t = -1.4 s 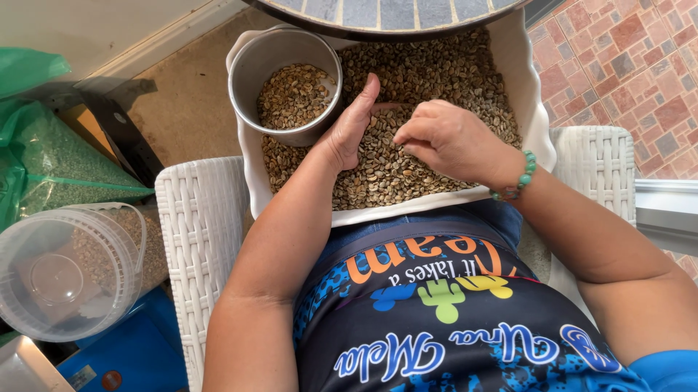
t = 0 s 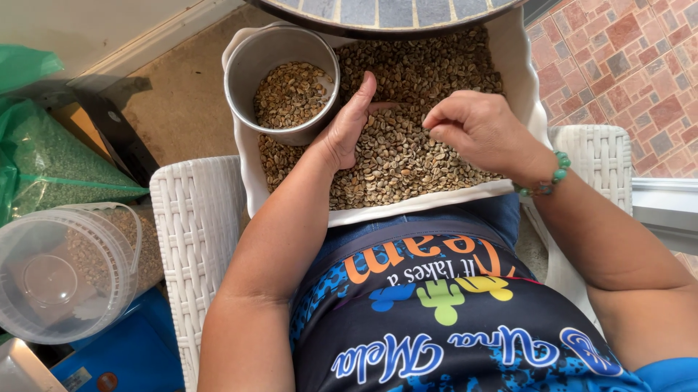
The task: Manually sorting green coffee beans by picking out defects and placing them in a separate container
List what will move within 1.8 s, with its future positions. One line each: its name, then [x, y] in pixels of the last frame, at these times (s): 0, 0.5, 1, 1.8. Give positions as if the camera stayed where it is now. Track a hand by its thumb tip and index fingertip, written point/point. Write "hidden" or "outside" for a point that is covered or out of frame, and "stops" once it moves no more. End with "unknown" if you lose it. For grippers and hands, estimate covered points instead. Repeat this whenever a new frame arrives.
defective green coffee beans: hidden hidden [398, 142] [343, 106]
left hand: [367, 72]/[405, 102] [367, 73]/[404, 103] [368, 72]/[406, 104] [362, 73]/[387, 99]
right hand: [432, 127]/[428, 128] [407, 142]/[401, 134] [407, 140]/[402, 140] [346, 106]/[354, 106]

